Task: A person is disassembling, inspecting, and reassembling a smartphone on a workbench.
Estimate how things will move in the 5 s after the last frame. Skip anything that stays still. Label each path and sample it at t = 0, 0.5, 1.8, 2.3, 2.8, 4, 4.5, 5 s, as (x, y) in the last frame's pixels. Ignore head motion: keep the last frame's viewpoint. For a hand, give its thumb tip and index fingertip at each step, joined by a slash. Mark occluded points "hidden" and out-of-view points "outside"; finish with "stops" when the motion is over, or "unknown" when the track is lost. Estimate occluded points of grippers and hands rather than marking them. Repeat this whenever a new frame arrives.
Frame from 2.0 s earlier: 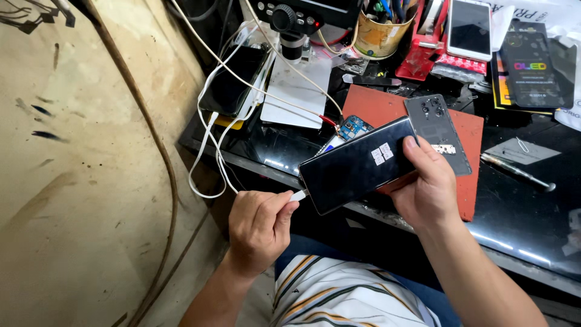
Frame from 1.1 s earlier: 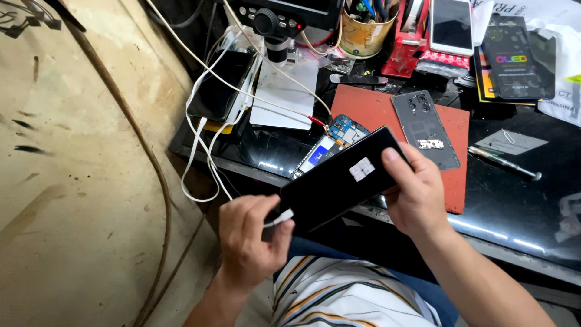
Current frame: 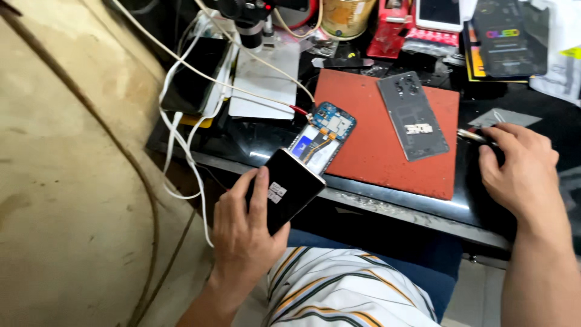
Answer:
black smartphone with back cover removed: (283, 193) (284, 183) (229, 163) (204, 181) (228, 183) (241, 183) stops
precision screwdriver: (486, 140) (481, 140) (493, 135) (358, 158) (259, 181) (267, 179) (264, 179) (262, 177)
left hand: (277, 206)/(262, 172) (281, 203)/(264, 163) (246, 189)/(226, 147) (164, 184)/(225, 155) (196, 184)/(252, 164) (221, 187)/(255, 162) (219, 188)/(256, 165) (221, 187)/(259, 169)
right hand: (486, 149)/(485, 132) (483, 146)/(482, 130) (498, 143)/(499, 139) (356, 162)/(354, 152) (263, 183)/(254, 169) (268, 185)/(256, 164) (269, 186)/(259, 166) (269, 186)/(264, 167)

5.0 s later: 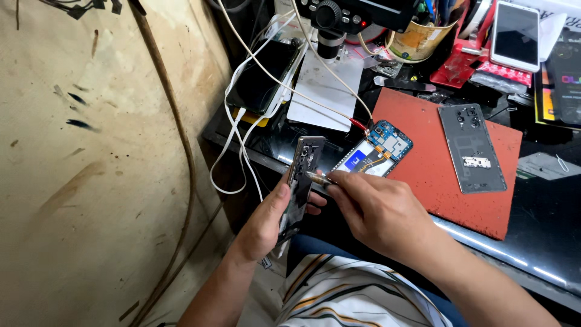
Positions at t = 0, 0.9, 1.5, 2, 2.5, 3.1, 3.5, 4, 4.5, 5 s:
precision screwdriver: (329, 183) (345, 184) (334, 182) (343, 185) (342, 183) (346, 185) (348, 185) (349, 184) (348, 185) (338, 181)
left hand: (284, 186)/(317, 175) (271, 176)/(320, 180) (284, 184)/(315, 170) (280, 181)/(313, 172) (285, 182)/(318, 172) (284, 182)/(316, 172) (273, 180)/(309, 166) (267, 176)/(313, 171) (282, 189)/(312, 167) (276, 184)/(308, 164)
right hand: (333, 193)/(329, 175) (341, 188)/(339, 175) (338, 187)/(337, 179) (335, 192)/(337, 167) (337, 190)/(339, 170) (337, 191)/(338, 168) (339, 188)/(333, 175) (344, 186)/(340, 176) stops

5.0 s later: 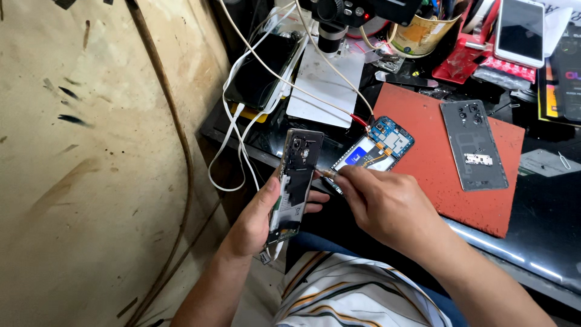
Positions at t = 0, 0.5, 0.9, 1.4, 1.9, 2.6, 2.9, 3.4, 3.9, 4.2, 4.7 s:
black smartphone with back cover removed: (295, 184) (296, 185) (293, 185) (294, 184) (288, 181) (265, 164) (263, 164) (271, 168) (265, 169) stops
precision screwdriver: (338, 178) (346, 182) (339, 176) (346, 182) (346, 181) (434, 178) (433, 186) (348, 243) (316, 246) (316, 241) (320, 239)
left hand: (275, 182)/(307, 161) (276, 182)/(307, 161) (275, 181)/(306, 160) (273, 180)/(305, 159) (267, 174)/(307, 159) (232, 154)/(275, 131) (231, 154)/(273, 131) (237, 158)/(286, 137) (232, 162)/(291, 142) stops
right hand: (341, 184)/(340, 173) (337, 186)/(338, 159) (342, 180)/(340, 160) (337, 185)/(337, 160) (337, 185)/(334, 168) (432, 186)/(437, 171) (434, 191)/(435, 179) (326, 227)/(333, 208) (305, 220)/(301, 202) stops

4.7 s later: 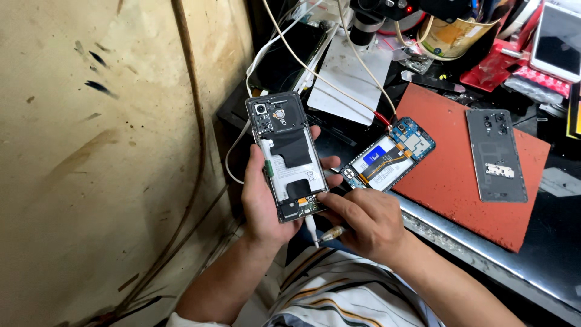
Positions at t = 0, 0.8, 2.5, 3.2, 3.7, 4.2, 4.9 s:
black smartphone with back cover removed: (287, 156) (318, 155) (294, 156) (295, 153) (301, 154) stops
precision screwdriver: (336, 233) (426, 214) hidden (430, 202) (547, 162) (563, 160) (525, 160)
left hand: (254, 146)/(315, 130) (335, 196)/(264, 154) (268, 152)/(315, 132) (268, 147)/(316, 129) (275, 146)/(323, 128) (281, 152)/(323, 128) (279, 155)/(320, 132)
right hand: (325, 213)/(321, 194) (394, 205)/(380, 197) unknown

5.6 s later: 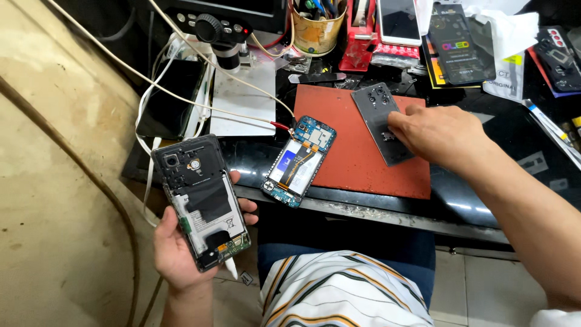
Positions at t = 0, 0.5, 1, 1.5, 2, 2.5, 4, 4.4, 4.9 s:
black smartphone with back cover removed: (201, 203) (207, 203) (210, 206) (211, 208) (212, 207) (193, 167) (202, 208) (354, 150) (376, 135)
precision screwdriver: (420, 94) (429, 73) hidden hidden hidden hidden hidden hidden (461, 120)
white charging cable: (143, 145) (143, 145) (143, 145) (143, 145) (143, 145) (143, 145) (189, 179) (187, 174) (187, 174)
left hand: (170, 209)/(215, 169) (175, 209)/(222, 172) (177, 217)/(230, 182) (178, 219)/(229, 183) (179, 218)/(227, 180) (201, 193)/(165, 156) (247, 192)/(247, 141) (333, 144)/(360, 123) (360, 130)/(380, 113)
right hand: (390, 131)/(405, 130) (425, 94)/(434, 103) (430, 96)/(436, 109) (426, 98)/(431, 114) (426, 98)/(428, 112) (424, 98)/(428, 112) (267, 280)/(247, 234) (449, 140)/(430, 125) (454, 128)/(457, 124)

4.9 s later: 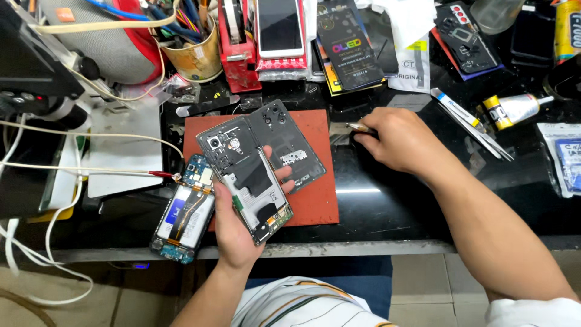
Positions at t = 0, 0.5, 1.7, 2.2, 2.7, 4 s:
black smartphone with back cover removed: (245, 180) (242, 182) (259, 185) (269, 189) (280, 188) (275, 183)
precision screwdriver: (365, 128) (381, 89) (313, 153) (320, 149) (332, 152) (318, 146)
left hand: (216, 184)/(254, 149) (210, 180)/(254, 151) (226, 188)/(262, 158) (242, 193)/(285, 174) (265, 194)/(294, 173) (259, 185)/(291, 170)
right hand: (359, 138)/(363, 133) (372, 113)/(370, 112) (318, 150)/(313, 144) (325, 147)/(320, 144) (323, 154)/(322, 139) (322, 148)/(317, 131)

